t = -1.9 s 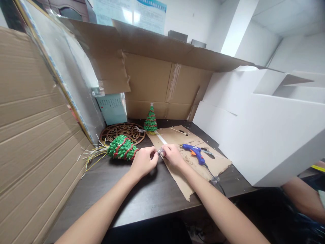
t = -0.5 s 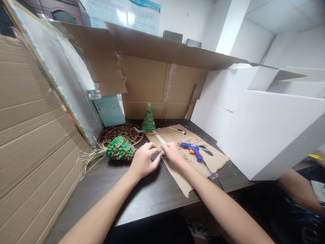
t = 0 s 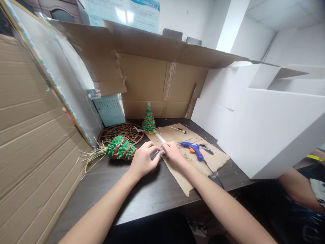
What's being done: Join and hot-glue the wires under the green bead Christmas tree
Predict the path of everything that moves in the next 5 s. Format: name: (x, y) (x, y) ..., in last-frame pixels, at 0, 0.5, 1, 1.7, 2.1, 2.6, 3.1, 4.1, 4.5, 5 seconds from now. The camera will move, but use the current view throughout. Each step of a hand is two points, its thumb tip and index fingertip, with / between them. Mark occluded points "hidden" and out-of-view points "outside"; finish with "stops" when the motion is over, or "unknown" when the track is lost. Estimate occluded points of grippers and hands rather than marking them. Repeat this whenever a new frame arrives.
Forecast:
left hand: (159, 153)/(161, 152) (157, 149)/(157, 152) (158, 152)/(161, 145) (154, 154)/(152, 154) (155, 157)/(151, 160) (158, 155)/(155, 156) (155, 153)/(156, 157) (156, 154)/(158, 158) (155, 155)/(158, 157) (153, 158)/(157, 154)
right hand: (162, 145)/(167, 150) (161, 144)/(166, 151) (160, 143)/(162, 151) (159, 140)/(162, 150) (157, 142)/(161, 153) (159, 146)/(161, 150) (157, 149)/(161, 153) (157, 150)/(160, 152) (157, 149)/(160, 152) (158, 149)/(163, 153)

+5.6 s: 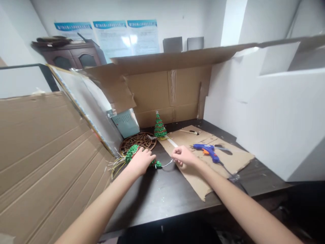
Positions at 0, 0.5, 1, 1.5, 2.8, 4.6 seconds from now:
green bead Christmas tree with loose wires: (136, 155) (132, 157) (149, 157) (146, 165) (133, 158) (131, 147)
small silver star topper on a wire: (173, 159) (169, 147) (146, 132) (140, 139) (146, 142) hidden
left hand: (144, 165)/(153, 160) (151, 161)/(153, 158) (156, 137)/(154, 145) (155, 144)/(153, 151) (149, 148)/(148, 146) unknown
right hand: (169, 157)/(173, 159) (167, 145)/(170, 149) (142, 126)/(146, 128) (133, 132)/(138, 137) (143, 141)/(148, 144) (154, 153)/(156, 155)

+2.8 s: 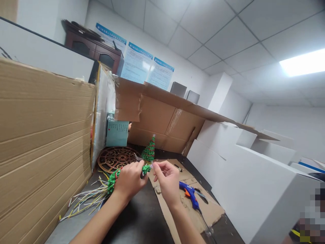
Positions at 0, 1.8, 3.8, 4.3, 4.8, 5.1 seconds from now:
green bead Christmas tree with loose wires: (123, 178) (125, 163) (126, 174) (131, 175) (134, 180) (134, 184)
small silver star topper on a wire: (153, 166) hidden (102, 158) (110, 154) (119, 151) (125, 149)
right hand: (152, 164)/(152, 169) (142, 179)/(143, 182) (144, 182)/(148, 170) (146, 184)/(144, 190) (150, 187)/(150, 190) (147, 189)/(149, 191)

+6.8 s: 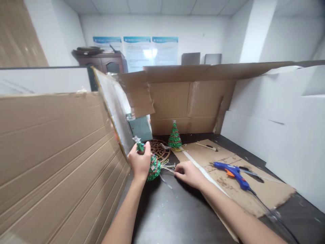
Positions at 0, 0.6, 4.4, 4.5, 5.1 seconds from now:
green bead Christmas tree with loose wires: (151, 165) hidden (151, 169) (152, 170) (153, 173)
small silver star topper on a wire: (137, 140) hidden (127, 152) stops
right hand: (177, 174)/(176, 176) (173, 166)/(165, 190) (198, 145)/(192, 142) (189, 147)/(183, 149) (167, 183)/(167, 184)

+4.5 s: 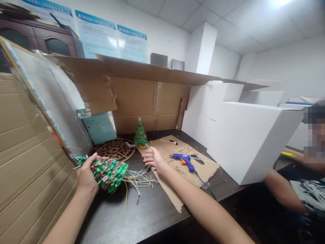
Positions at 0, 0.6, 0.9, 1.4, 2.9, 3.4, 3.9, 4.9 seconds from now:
green bead Christmas tree with loose wires: (108, 173) (109, 176) (109, 170) (113, 176) (111, 177) (114, 175) (112, 177) (115, 179)
small silver star topper on a wire: (73, 157) (73, 159) (73, 153) (80, 153) stops
left hand: (100, 153)/(101, 157) (99, 155)/(101, 161) (99, 155)/(101, 160) (106, 155)/(108, 160) (106, 154)/(106, 159) (106, 153)/(107, 158) (103, 153)/(105, 158) (106, 156)/(107, 161)
right hand: (151, 144)/(146, 147) (126, 184)/(126, 184) (133, 177)/(136, 178) (136, 178)/(140, 180) (143, 156)/(144, 161) (129, 191)/(132, 178) (133, 178)/(136, 178) (133, 183)/(135, 185)

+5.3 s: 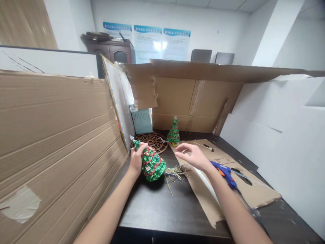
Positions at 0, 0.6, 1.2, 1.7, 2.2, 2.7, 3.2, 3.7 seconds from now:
small silver star topper on a wire: (132, 138) (133, 141) (135, 137) (122, 141) (125, 142) (122, 143) (121, 144) (124, 143)
left hand: (147, 143)/(147, 147) (148, 144)/(148, 147) (151, 145)/(151, 148) (139, 142)/(141, 148) stops
right hand: (174, 155)/(174, 154) (164, 172)/(164, 171) (167, 172)/(167, 174) (163, 169)/(167, 176) (162, 175)/(167, 172) (162, 171)/(164, 173) (163, 174)/(167, 176) (161, 169)/(162, 168)

